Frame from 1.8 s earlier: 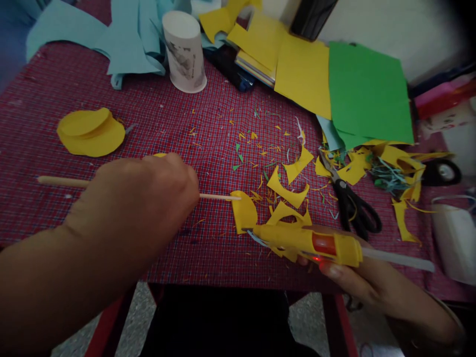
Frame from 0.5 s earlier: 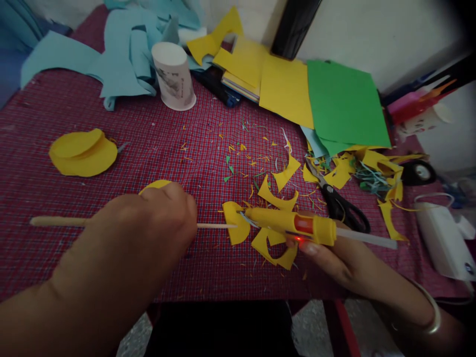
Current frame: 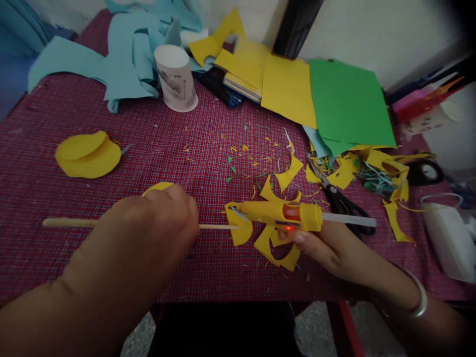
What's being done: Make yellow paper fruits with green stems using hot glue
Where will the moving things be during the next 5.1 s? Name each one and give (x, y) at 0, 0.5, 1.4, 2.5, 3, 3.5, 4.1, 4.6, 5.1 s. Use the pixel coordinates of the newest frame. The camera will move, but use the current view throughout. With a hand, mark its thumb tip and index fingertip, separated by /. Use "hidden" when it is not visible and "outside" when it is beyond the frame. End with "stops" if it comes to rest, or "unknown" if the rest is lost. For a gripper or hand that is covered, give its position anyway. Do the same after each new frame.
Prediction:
yellow hot glue gun: (284, 214) (307, 230) (312, 255) (369, 257) (388, 256) (393, 265) stops
thin wooden stick: (140, 225) (139, 223) (143, 221) hidden (227, 262) (220, 274) (177, 201) (185, 214) (191, 224)
folded yellow paper circle: (158, 186) (160, 186) (161, 186) hidden (251, 293) (262, 287) (253, 229) (255, 211) (244, 223)
right hand: (288, 235)/(269, 224) (310, 254)/(289, 243) (314, 282)/(295, 263) (370, 272)/(382, 249) (405, 280)/(404, 253) (281, 288)/(289, 290) (266, 225)/(261, 224) (268, 207)/(264, 206) (256, 216)/(252, 220)

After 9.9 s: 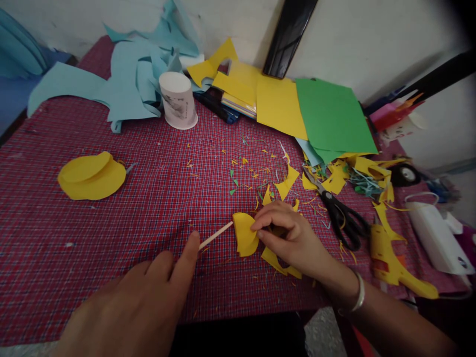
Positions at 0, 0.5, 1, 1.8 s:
thin wooden stick: (202, 246) (210, 237) stops
left hand: (150, 286)/(196, 242) (166, 271)/(205, 234) stops

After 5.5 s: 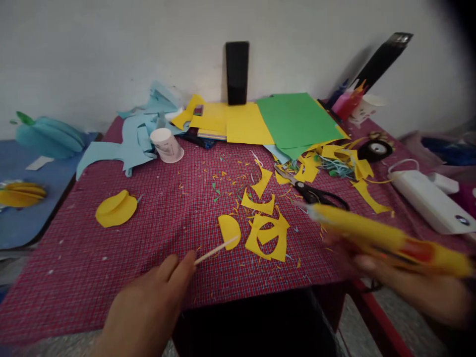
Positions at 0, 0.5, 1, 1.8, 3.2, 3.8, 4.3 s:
yellow hot glue gun: hidden (261, 218) (258, 217) (263, 226) (325, 254) (377, 224) (369, 225)
thin wooden stick: (198, 261) hidden hidden (197, 236) (183, 230) (150, 228) (155, 229)

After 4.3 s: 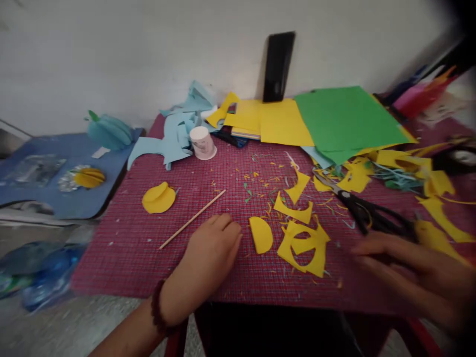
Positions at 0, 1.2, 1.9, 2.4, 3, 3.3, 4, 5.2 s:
layered yellow paper fruit segments: (261, 235) (261, 239) (273, 271) (303, 295) (276, 282) (262, 275) (267, 304) (273, 333)
left hand: (238, 234)/(238, 244) (232, 256)/(234, 259) (256, 233)/(268, 230) (286, 292)/(281, 265) (260, 273)/(251, 276) (249, 269)/(251, 273) (245, 304)/(255, 318) (252, 323)/(268, 342)
right hand: (360, 254)/(351, 252) (262, 225)/(267, 232) (292, 260)/(292, 273) (318, 273)/(314, 280) (307, 280)/(314, 289) (288, 276)/(294, 279) (302, 313)/(297, 324) (290, 336)/(267, 308)

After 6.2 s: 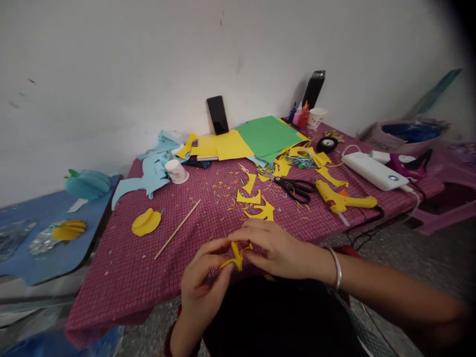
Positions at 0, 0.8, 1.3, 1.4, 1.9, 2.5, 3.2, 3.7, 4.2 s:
layered yellow paper fruit segments: (236, 256) (237, 256) (236, 256) (236, 255) (235, 254) (218, 231) (226, 228) (231, 225) (231, 224)
left hand: (227, 265)/(232, 266) (230, 264)/(235, 267) (229, 262)/(233, 266) (228, 263)/(232, 266) (230, 261)/(234, 264) (214, 230)/(208, 219) (215, 236)/(223, 234) (221, 232)/(226, 233) (221, 230)/(225, 231)
right hand: (244, 250)/(227, 244) (241, 250)/(235, 248) (239, 249)/(234, 253) (238, 248)/(227, 248) (238, 248)/(235, 253) (226, 226)/(228, 223) (236, 217)/(225, 219) (239, 214)/(224, 214) (240, 213)/(226, 212)

